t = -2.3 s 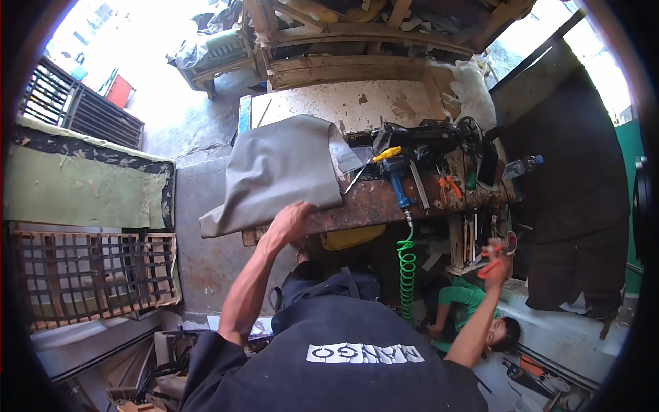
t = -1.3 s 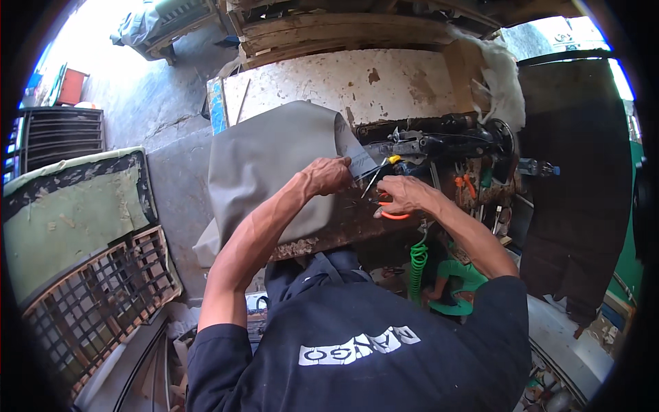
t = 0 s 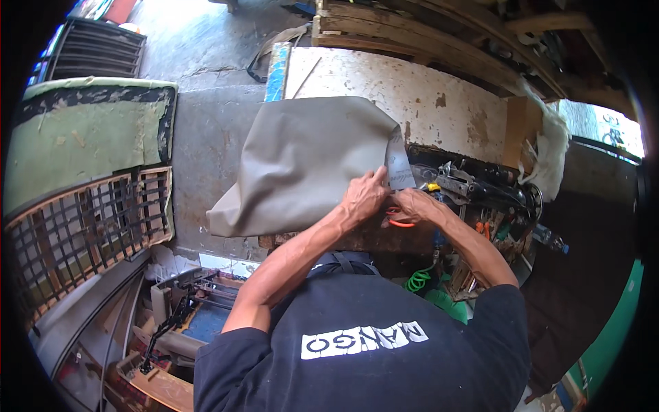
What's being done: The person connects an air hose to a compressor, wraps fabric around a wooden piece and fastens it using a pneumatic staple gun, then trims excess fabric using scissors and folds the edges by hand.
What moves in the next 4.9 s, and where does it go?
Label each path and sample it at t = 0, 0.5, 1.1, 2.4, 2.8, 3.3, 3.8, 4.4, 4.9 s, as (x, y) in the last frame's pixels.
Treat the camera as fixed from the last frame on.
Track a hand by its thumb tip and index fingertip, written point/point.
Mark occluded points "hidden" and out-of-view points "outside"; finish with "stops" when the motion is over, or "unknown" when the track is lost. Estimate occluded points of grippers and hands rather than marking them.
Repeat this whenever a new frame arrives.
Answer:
orange-handled scissors: (398, 218) (397, 222) hidden (326, 215) (319, 211) (300, 217) (279, 222) (268, 216) (272, 216)
grey vinyl fabric sheet: (312, 163) (302, 163) (293, 166) (269, 176) (263, 185) (258, 188) (254, 184) (239, 180) (284, 160)
left hand: (382, 194)/(382, 193) (380, 200)/(382, 190) (378, 198)/(375, 184) (366, 187)/(371, 177) (370, 184)/(369, 174) (372, 188)/(373, 177) (371, 190)/(372, 181) (306, 167)/(305, 146) (226, 184)/(222, 186)
right hand: (388, 220)/(396, 205) (381, 212)/(384, 203) (371, 205)/(369, 197) (313, 188)/(313, 180) (306, 199)/(307, 190) (292, 207)/(294, 198) (279, 212)/(281, 204) (258, 219)/(263, 212) (255, 222)/(277, 209)

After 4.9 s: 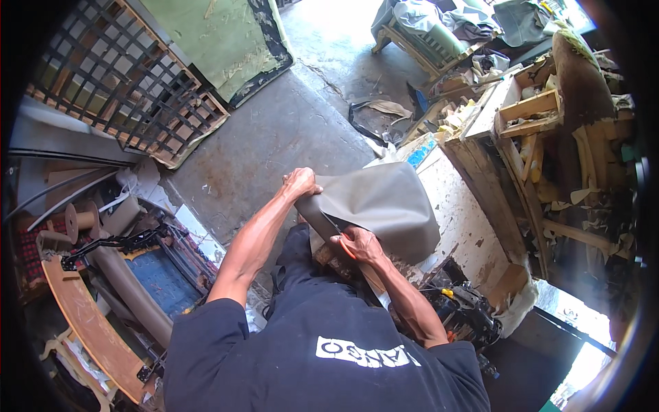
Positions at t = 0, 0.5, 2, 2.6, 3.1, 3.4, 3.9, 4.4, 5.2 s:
orange-handled scissors: (345, 241) (344, 239) (331, 217) (321, 212) (313, 210) (327, 196) (417, 196) (492, 273) (473, 280)
grey vinyl fabric sheet: (379, 209) (377, 207) (379, 200) (376, 202) (374, 200) (390, 204) (384, 180) (427, 207) (438, 208)
wooden slat with grey fabric cover: (335, 242) (333, 239) (344, 239) (339, 240) (337, 247) (340, 244) (352, 246) (345, 247) (352, 247)
left hand: (319, 186)/(310, 183) (310, 184)/(303, 179) (295, 175)/(301, 182) (289, 183)/(297, 188) (285, 187)/(293, 193) (283, 191)/(288, 197) (324, 200)/(326, 189) (319, 262)/(335, 255) (342, 240)/(344, 237)
right hand: (334, 236)/(346, 237) (336, 240)/(352, 240) (320, 213)/(334, 216) (309, 205)/(326, 211) (302, 205)/(321, 206) (320, 200)/(339, 180) (422, 199)/(425, 187) (497, 271)/(500, 264) (367, 271)/(381, 262)

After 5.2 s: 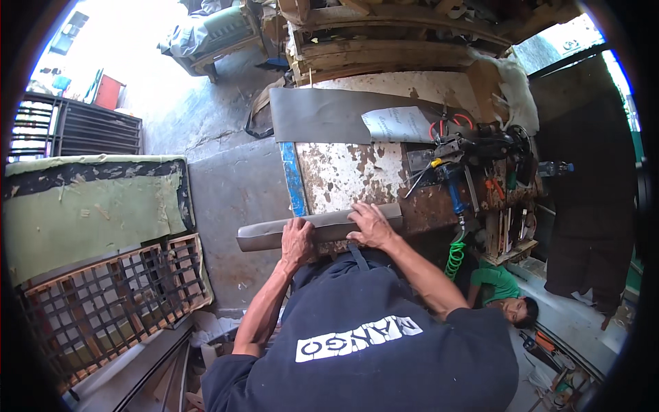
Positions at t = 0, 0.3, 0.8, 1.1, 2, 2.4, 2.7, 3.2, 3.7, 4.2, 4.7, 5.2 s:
wooden slat with grey fabric cover: (321, 228) (321, 229) (322, 229) (322, 234) (315, 229) (317, 228) (322, 232) (324, 230) (320, 226) (319, 228) (332, 221) (335, 220)
left hand: (311, 231)/(311, 227) (313, 225)/(312, 222) (319, 237)/(317, 231) (336, 250)/(338, 236) (361, 211)/(358, 204) (361, 208)/(357, 206) (360, 203)/(357, 202) (354, 244)/(360, 232) (353, 212)/(354, 203) (361, 205)/(355, 202) (364, 199)/(358, 199) (368, 195)/(363, 196)
right hand: (349, 231)/(353, 212) (349, 225)/(355, 216) (369, 242)/(371, 237) (379, 243)/(379, 238) (368, 205)/(371, 202) (367, 204)/(371, 200) (420, 193)/(424, 190) (382, 245)/(378, 233) (375, 207)/(376, 200) (371, 196)/(373, 192) (434, 196)/(443, 183) (443, 199)/(451, 192)

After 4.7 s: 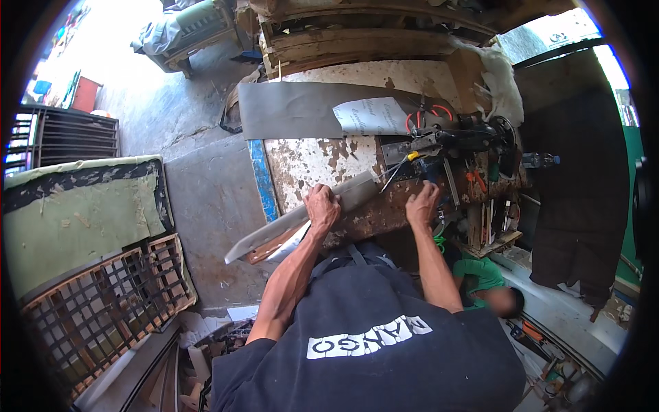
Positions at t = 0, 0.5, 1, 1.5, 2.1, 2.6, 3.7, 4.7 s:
wooden slat with grey fabric cover: (305, 219) (308, 218) (307, 220) (311, 223) (308, 224) (308, 224) (308, 228) (321, 194)
blue pneumatic staple gun with green hose: (428, 175) (426, 183) (369, 202) (362, 197) (362, 205) (360, 213) (351, 219) (364, 196)
left hand: (338, 195)/(332, 195) (342, 191)/(336, 192) (343, 191)/(336, 188) (341, 193)/(335, 190) (338, 201)/(330, 196) (310, 222)/(306, 223) (312, 222)/(310, 222) (326, 193)/(322, 188)
right hand: (411, 190)/(421, 176) (421, 193)/(430, 185) (368, 211)/(374, 208) (364, 209)/(367, 202) (364, 215)/(368, 211) (359, 221)/(364, 219) (351, 230)/(358, 229) (362, 208)/(367, 206)

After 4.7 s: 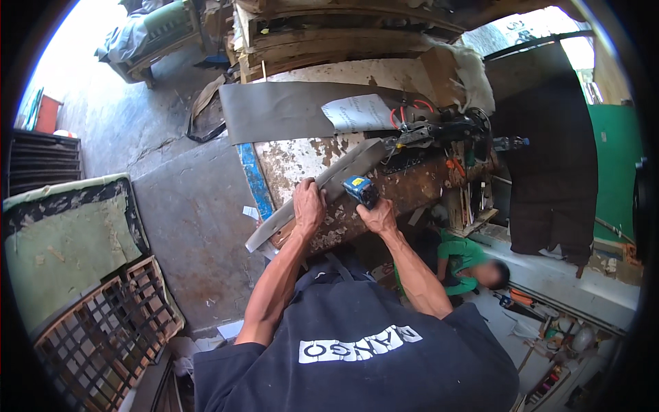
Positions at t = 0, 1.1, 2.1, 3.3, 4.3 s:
wooden slat with grey fabric cover: (316, 195) (317, 193) (317, 194) (321, 194) (291, 199)
blue pneumatic staple gun with green hose: (362, 192) (293, 235) (312, 221) (346, 188) (415, 175)
left hand: (321, 192)/(316, 188) (276, 226)/(271, 224) (280, 225)/(272, 220) (274, 225)/(268, 225) (285, 236)/(291, 223)
right hand: (361, 203)/(364, 201) (303, 244)/(310, 242) (319, 228)/(325, 228) (347, 197)/(351, 195) (364, 176)/(371, 164)

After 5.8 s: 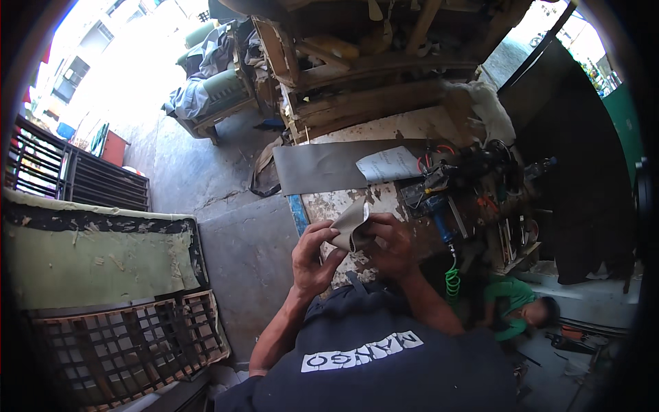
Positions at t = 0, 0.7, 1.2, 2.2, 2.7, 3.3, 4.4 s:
wooden slat with grey fabric cover: (350, 227) (357, 222) (355, 223) (361, 244) (361, 242) (371, 242) (333, 245)
left hand: (340, 245)/(334, 230) (345, 219)/(340, 227) (339, 216)/(333, 204) (364, 274)/(382, 260) (361, 263)/(367, 242) (362, 261)/(373, 238) (360, 278)/(374, 264)
right hand: (359, 239)/(364, 223) (365, 213)/(372, 217) (360, 210)/(367, 209) (370, 244)/(369, 247) (369, 268)/(376, 239) (391, 261)/(402, 223) (399, 251)/(398, 247)

